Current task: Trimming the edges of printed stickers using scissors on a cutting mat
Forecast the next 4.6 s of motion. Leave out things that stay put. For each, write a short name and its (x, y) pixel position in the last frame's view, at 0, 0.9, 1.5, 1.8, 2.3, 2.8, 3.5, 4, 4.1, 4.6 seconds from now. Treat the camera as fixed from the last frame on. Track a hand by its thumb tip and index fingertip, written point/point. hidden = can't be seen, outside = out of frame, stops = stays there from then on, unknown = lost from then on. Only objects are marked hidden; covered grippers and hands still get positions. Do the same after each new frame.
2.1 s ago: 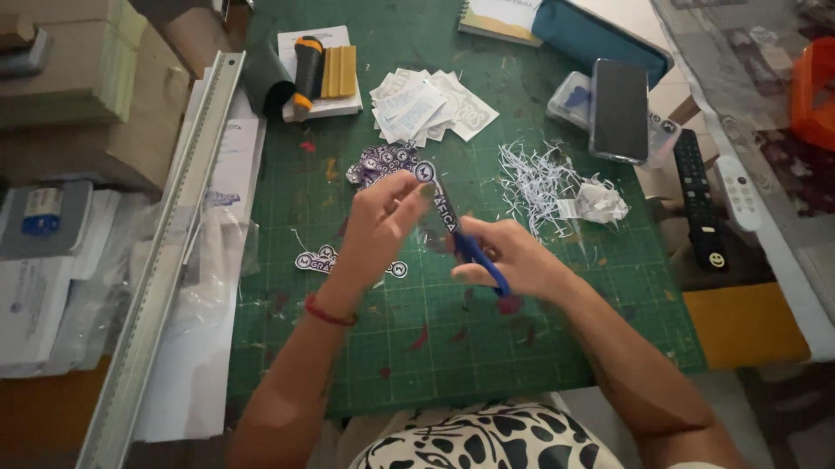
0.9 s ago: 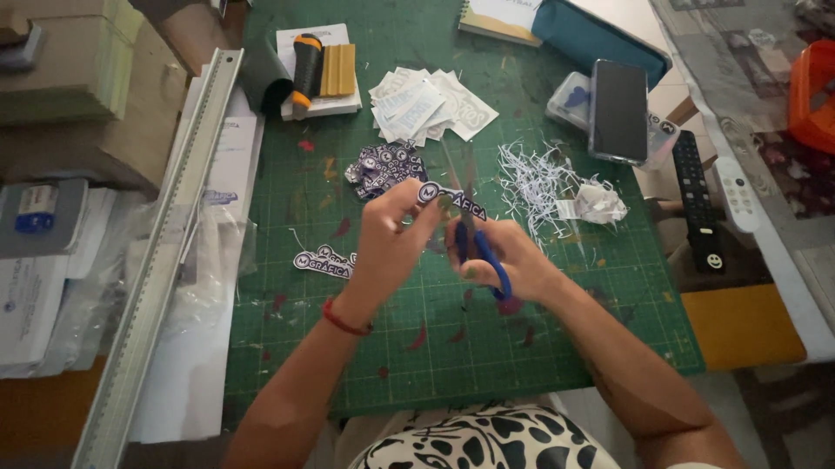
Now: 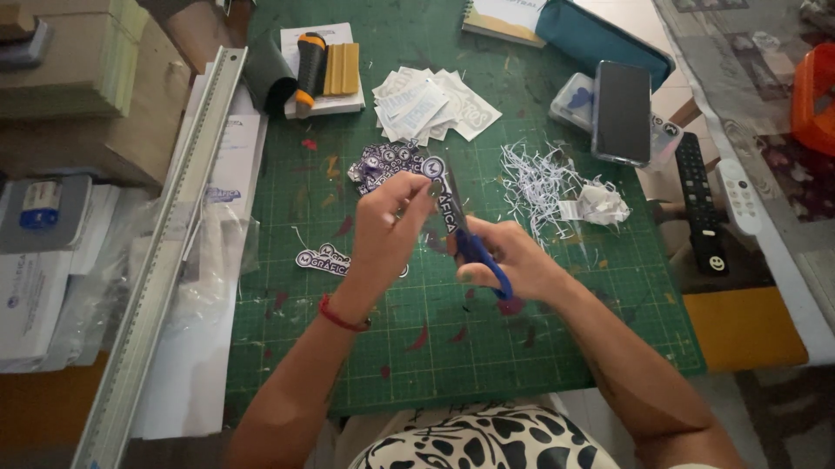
purple GRÁFICA sticker: (442, 195) (442, 196) (443, 188) (445, 187) (453, 198) (455, 200) (457, 204) stops
left hand: (434, 187)/(441, 197) (437, 189)/(440, 200) (436, 190)/(438, 196) (437, 190)/(437, 197) (450, 201)/(451, 209) (452, 202)/(457, 210) (454, 204)/(459, 219) (453, 205)/(456, 220) (449, 205)/(455, 221) (438, 203)/(447, 207)

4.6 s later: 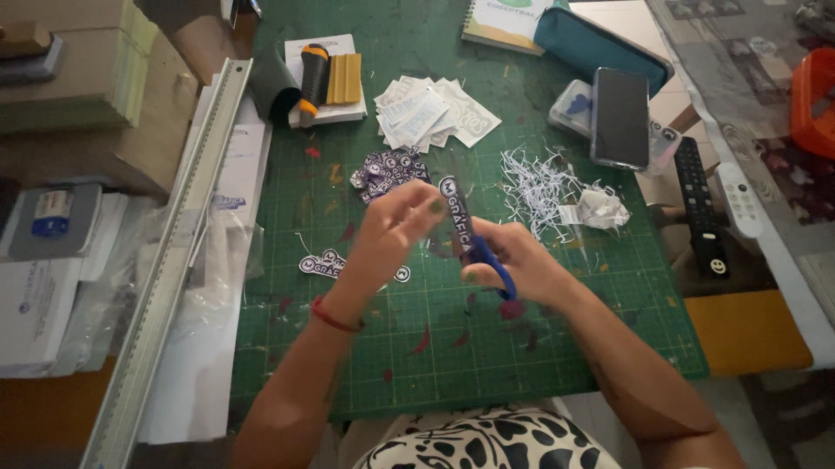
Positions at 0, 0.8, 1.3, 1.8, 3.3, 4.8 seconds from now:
purple GRÁFICA sticker: (458, 215) (453, 231) (452, 231) (471, 222) (457, 235) (439, 196)
right hand: (455, 279)/(463, 264) (448, 297)/(458, 275) (453, 292)/(455, 272) (447, 281)/(447, 267) (454, 288)/(464, 267) (459, 278)/(472, 261)

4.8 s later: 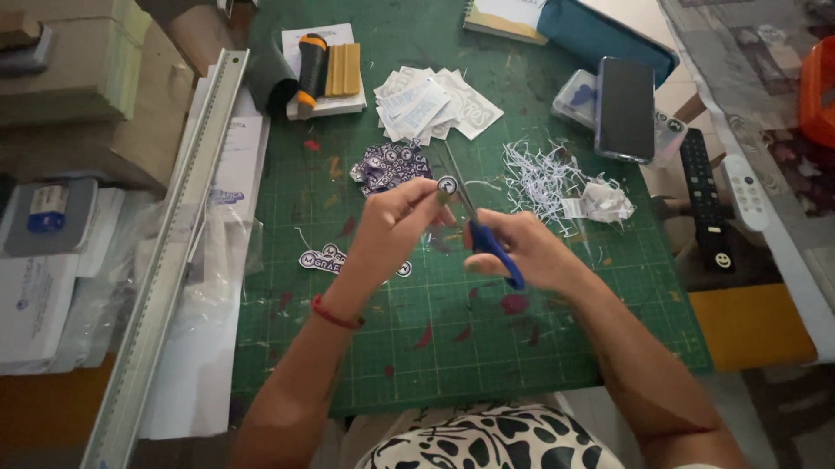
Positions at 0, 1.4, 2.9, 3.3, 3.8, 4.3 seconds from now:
blue-handled scissors: (475, 224) (477, 222) (462, 246) (474, 229) stops
purple GRÁFICA sticker: (442, 189) (442, 195) (425, 224) (440, 197) (433, 169) (437, 176)
left hand: (445, 199)/(455, 208) (440, 206)/(451, 202) (433, 233)/(437, 234) (426, 201)/(446, 196) (442, 197)/(449, 199) (448, 202)/(453, 202)
right hand: (462, 272)/(475, 256) (461, 269)/(470, 252) (459, 293)/(467, 274) (459, 270)/(465, 257) (456, 270)/(461, 255) (449, 273)/(453, 251)

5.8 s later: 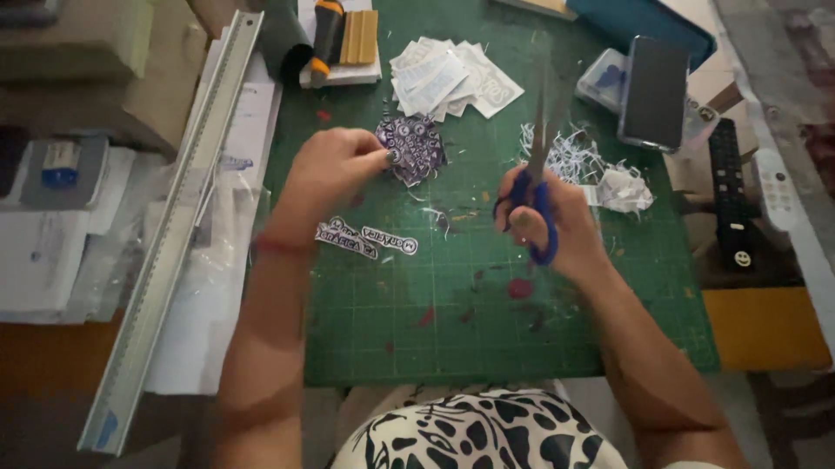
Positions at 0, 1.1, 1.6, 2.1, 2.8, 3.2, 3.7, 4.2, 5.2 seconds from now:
blue-handled scissors: (534, 176) (609, 183) (657, 200) (662, 221) (675, 229) (673, 232) (677, 235) (674, 243) (598, 249)
left hand: (394, 159)/(390, 165) (434, 259)/(415, 214) (530, 244)/(489, 184) (424, 233)/(383, 183) (495, 266)/(462, 203) (475, 280)/(454, 234) (448, 258)/(434, 213) (559, 227)/(530, 167) (421, 216)/(408, 223)
right hand: (506, 216)/(501, 195) (597, 200)/(576, 157) (669, 233)/(611, 186) (681, 258)/(617, 202) (702, 270)/(640, 202) (689, 284)/(633, 209) (684, 286)/(630, 214) (690, 294)/(631, 217) (582, 299)/(551, 242)

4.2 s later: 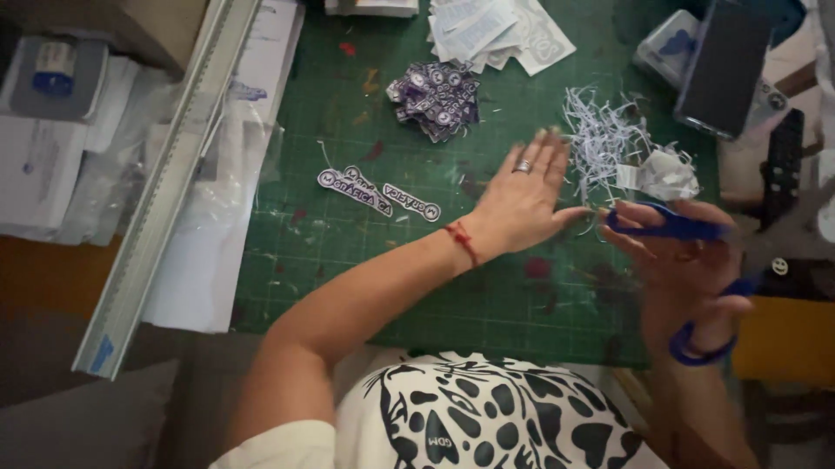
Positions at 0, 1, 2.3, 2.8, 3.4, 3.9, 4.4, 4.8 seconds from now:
blue-handled scissors: (731, 248) (643, 243) (502, 224) (504, 220) (505, 221) (507, 220) (505, 219) (515, 220)
purple GRÁFICA sticker: (411, 202) hidden (478, 148) (493, 138) (507, 147) (524, 151) (527, 152) (517, 149)
left hand: (590, 210)/(568, 140) (442, 180)/(427, 186) (471, 150)/(474, 171) (479, 164)/(486, 180) (486, 168)/(490, 184) (489, 169)/(494, 182) (490, 175)/(495, 189) (506, 189)/(511, 202)
right hand: (745, 308)/(681, 210) (615, 296)/(587, 228) (482, 265)/(487, 254) (485, 262)/(492, 252) (482, 265)/(487, 251) stops

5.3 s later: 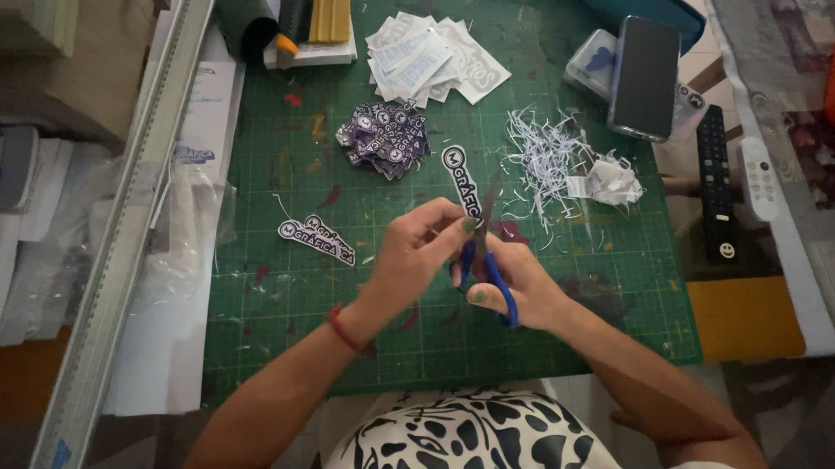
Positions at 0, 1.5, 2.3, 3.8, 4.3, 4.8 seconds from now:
blue-handled scissors: (480, 249) (476, 250) (487, 260) (494, 293) stops
purple GRÁFICA sticker: (463, 186) (463, 193) (430, 175) hidden (396, 310) (396, 310)
left hand: (468, 223)/(474, 231) (461, 230)/(462, 245) (430, 215)/(430, 227) (415, 256)/(401, 210) (276, 348)/(324, 250) outside
right hand: (456, 298)/(467, 283) (454, 299)/(459, 282) (479, 318)/(482, 276) (494, 244)/(484, 195) (753, 239)/(724, 219) outside/(828, 447)

